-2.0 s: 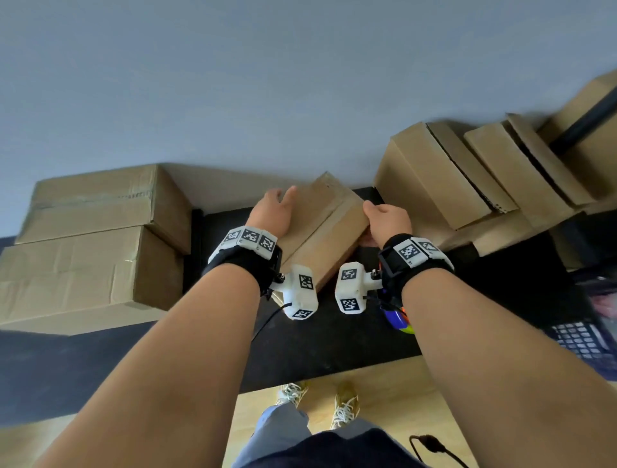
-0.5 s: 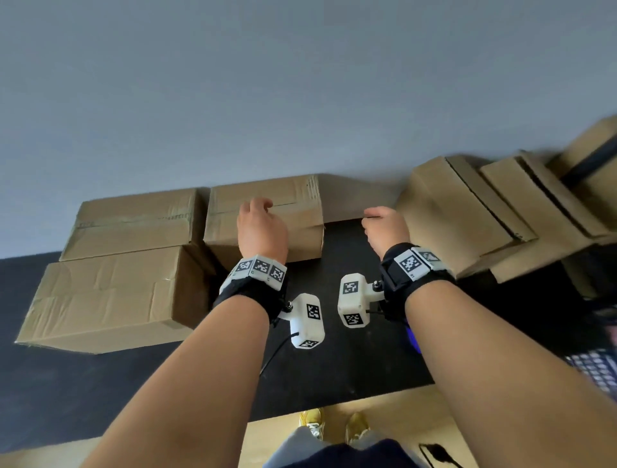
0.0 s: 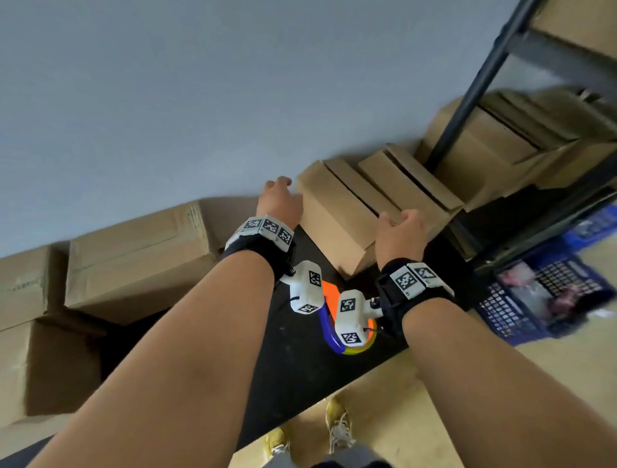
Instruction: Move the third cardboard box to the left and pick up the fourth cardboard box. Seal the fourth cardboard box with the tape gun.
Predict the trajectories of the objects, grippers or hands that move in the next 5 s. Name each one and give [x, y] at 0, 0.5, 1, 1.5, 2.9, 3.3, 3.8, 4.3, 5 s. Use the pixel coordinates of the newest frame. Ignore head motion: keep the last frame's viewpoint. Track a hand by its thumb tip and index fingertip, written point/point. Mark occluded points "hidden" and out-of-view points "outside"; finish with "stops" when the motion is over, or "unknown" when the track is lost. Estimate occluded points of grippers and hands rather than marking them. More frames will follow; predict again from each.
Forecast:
small cardboard box: [345, 214] [349, 211] [347, 207] [305, 226] [222, 352] [227, 343] [228, 341] [254, 341] [256, 347]
purple and orange tape gun: [341, 320] [341, 320] [341, 320] [341, 320] [341, 320] [334, 327] [340, 313] [340, 269] [286, 292]
left hand: [292, 194]/[286, 180] [315, 183]/[297, 180] [301, 194]/[285, 186] [243, 211]/[228, 226] [215, 332]/[205, 302] [240, 316]/[227, 290] [239, 318]/[228, 293] [265, 317]/[256, 289] [195, 348]/[176, 344]
right hand: [385, 215]/[397, 211] [393, 216]/[391, 219] [383, 213]/[390, 205] [360, 198]/[362, 186] [276, 305]/[267, 285] [341, 304]/[338, 304] [325, 332]/[342, 319] [342, 251]/[344, 272] [272, 260]/[298, 278]

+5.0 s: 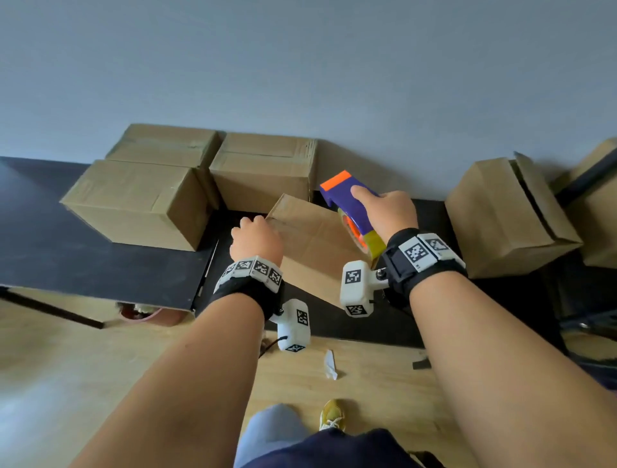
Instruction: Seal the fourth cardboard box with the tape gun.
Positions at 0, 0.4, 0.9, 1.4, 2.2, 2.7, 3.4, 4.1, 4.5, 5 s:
small cardboard box: [310, 246] [313, 256] [315, 248] [315, 248] [315, 248] [315, 248] [321, 246] [326, 256] [319, 254] [332, 256]
purple and orange tape gun: [353, 212] [326, 218] [327, 214] [329, 214] [347, 222] [342, 225] [341, 225] [348, 233] [347, 239] [394, 270]
left hand: [270, 229]/[260, 222] [285, 223]/[284, 211] [296, 194]/[301, 218] [298, 211]/[303, 218] [276, 188]/[274, 195] [278, 202]/[275, 213] [290, 208]/[294, 207] [289, 234]/[300, 203] stops
right hand: [354, 187]/[366, 215] [324, 194]/[345, 217] [331, 199]/[342, 222] [334, 195]/[341, 219] [341, 206]/[356, 222] [339, 210]/[358, 224] [337, 208]/[357, 217] [341, 212]/[350, 238] [339, 216]/[359, 229] [384, 248]/[406, 255]

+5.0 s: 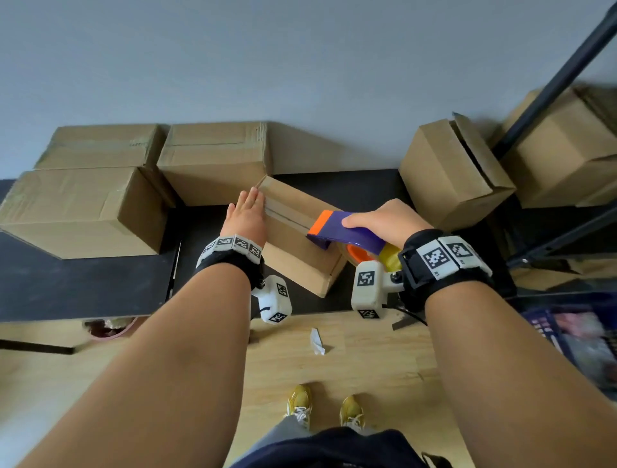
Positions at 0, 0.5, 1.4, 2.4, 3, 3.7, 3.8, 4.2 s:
small cardboard box: [294, 234] [296, 237] [307, 235] [309, 239] [306, 237] [304, 237] [303, 237] [285, 234]
purple and orange tape gun: [353, 237] [356, 242] [394, 262] [391, 279] [396, 284] [402, 238] [393, 228] [363, 211]
left hand: [249, 218]/[258, 188] [295, 222]/[287, 205] [335, 232]/[325, 210] [345, 237]/[332, 212] [344, 234]/[330, 211] [320, 238]/[308, 217] [321, 239]/[309, 218] [277, 218]/[273, 197]
right hand: [342, 218]/[364, 223] [346, 221]/[366, 226] [391, 247]/[397, 260] [390, 267]/[399, 285] [389, 263]/[408, 274] [391, 222]/[394, 243] [387, 217]/[388, 238] [345, 223]/[359, 230]

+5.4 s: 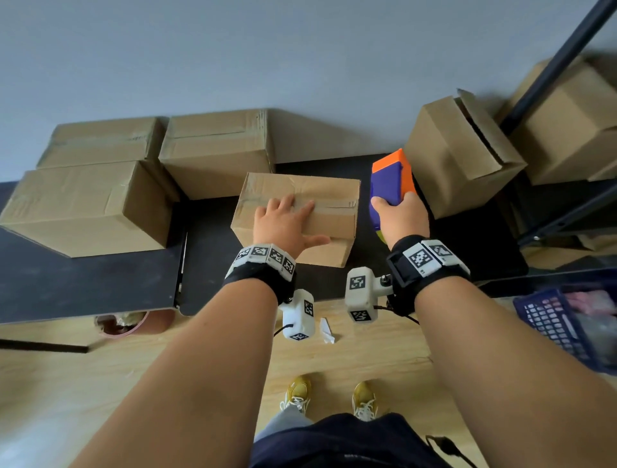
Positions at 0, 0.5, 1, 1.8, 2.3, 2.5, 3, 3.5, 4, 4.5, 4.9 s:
small cardboard box: [297, 217] [328, 217] [340, 212] [376, 218] [376, 218] [376, 218] [376, 218] [351, 199] [348, 200] [353, 198] [340, 196]
purple and orange tape gun: [390, 187] [418, 191] [420, 199] [447, 210] [466, 222] [477, 232] [453, 233] [424, 223] [422, 223] [420, 224] [415, 220]
left hand: [329, 236]/[313, 198] [369, 218]/[358, 189] [382, 207]/[370, 184] [398, 167]/[405, 191] [375, 176]/[384, 184] [354, 160]/[367, 175] [358, 150]/[354, 159] [351, 151]/[352, 157] [352, 154]/[350, 163] [352, 153]/[351, 164] [367, 173]/[362, 171]
right hand: [378, 194]/[389, 202] [404, 198]/[415, 204] [410, 204]/[418, 209] [446, 185]/[447, 211] [457, 208]/[457, 229] [468, 218]/[474, 241] [443, 208]/[454, 238] [420, 201]/[428, 230] [418, 202]/[426, 230] [418, 203]/[426, 229] [410, 199]/[417, 227]

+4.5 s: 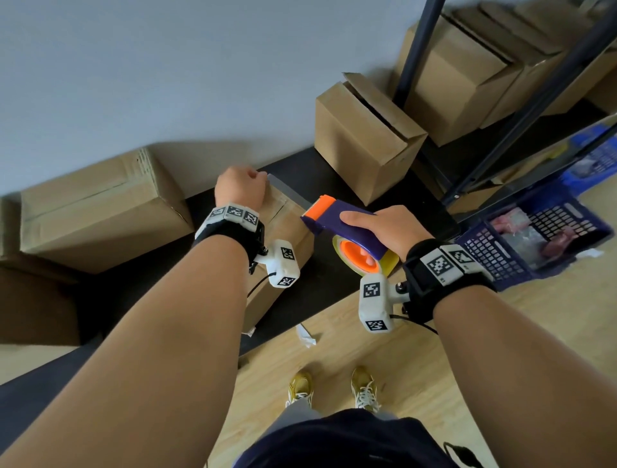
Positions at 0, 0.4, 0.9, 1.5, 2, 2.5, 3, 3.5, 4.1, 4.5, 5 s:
small cardboard box: [265, 246] [249, 250] [259, 257] [267, 257] [267, 252] [272, 253] [276, 252] [259, 241] [262, 244] [271, 256] [269, 257]
purple and orange tape gun: [349, 234] [344, 231] [368, 252] [356, 255] [358, 233] [367, 247] [373, 219] [346, 227] [317, 228] stops
left hand: [258, 172]/[262, 184] [281, 190]/[276, 189] [289, 197]/[276, 184] [298, 210]/[276, 187] [297, 211]/[277, 188] [315, 219]/[278, 188] [275, 202]/[259, 176] [273, 210]/[246, 188] [262, 207]/[231, 201] [230, 206]/[234, 196] [232, 207]/[242, 198]
right hand: [340, 212]/[357, 233] [332, 211]/[349, 233] [357, 234]/[372, 255] [346, 235]/[360, 251] [342, 212]/[352, 224] [357, 229]/[373, 239] [360, 209]/[364, 218] [343, 244]/[338, 229] [317, 204]/[318, 212] [304, 202]/[291, 193] [287, 198]/[285, 195]

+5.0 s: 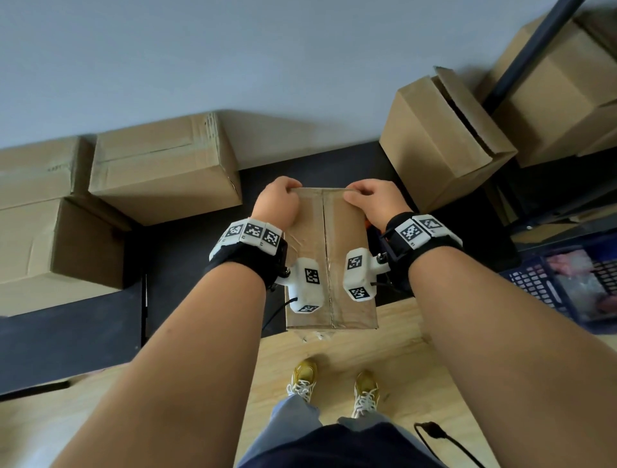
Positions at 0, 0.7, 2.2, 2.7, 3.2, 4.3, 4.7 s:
small cardboard box: [328, 256] [329, 256] [320, 255] [302, 254] [291, 257] [299, 246] [301, 252]
purple and orange tape gun: [368, 225] [368, 225] [368, 225] [368, 225] [368, 225] [405, 247] [439, 222]
left hand: [289, 190]/[299, 182] [324, 190]/[317, 193] [296, 190]/[282, 197] [233, 225]/[216, 234] [322, 235]/[317, 203] [323, 220]/[306, 195] [320, 227]/[307, 208]
right hand: [346, 192]/[344, 188] [338, 190]/[334, 188] [351, 206]/[356, 205] [343, 247]/[361, 241] [368, 222]/[368, 209] [399, 235]/[404, 252] [431, 180]/[425, 203]

